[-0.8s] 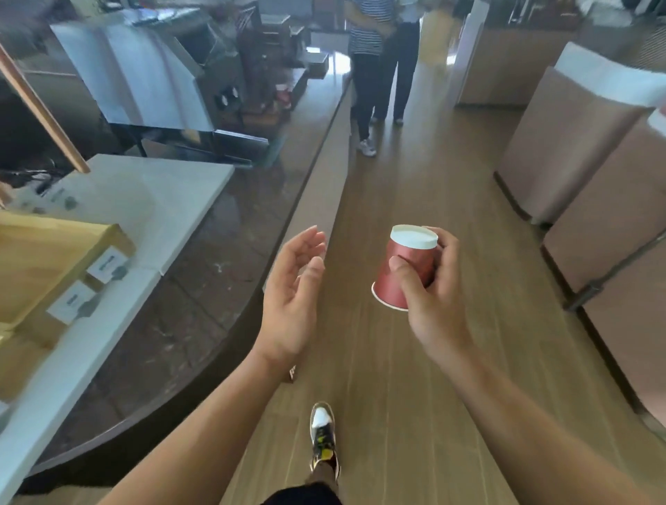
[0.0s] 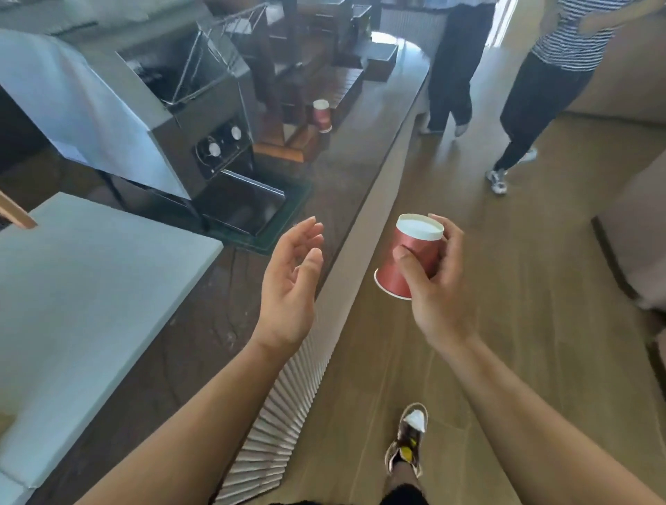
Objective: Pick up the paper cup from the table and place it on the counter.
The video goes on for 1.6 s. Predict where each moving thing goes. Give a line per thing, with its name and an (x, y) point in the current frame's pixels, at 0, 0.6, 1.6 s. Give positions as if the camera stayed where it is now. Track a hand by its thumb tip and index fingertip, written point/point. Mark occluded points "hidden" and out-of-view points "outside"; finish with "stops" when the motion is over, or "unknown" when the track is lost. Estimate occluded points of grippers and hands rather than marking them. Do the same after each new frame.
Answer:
red paper cup: (411, 256) (414, 109) (328, 75)
left hand: (316, 247)/(316, 218) (359, 117)/(356, 99) (336, 63)/(323, 64)
right hand: (400, 250)/(425, 220) (408, 106)/(415, 89) (326, 80)/(326, 63)

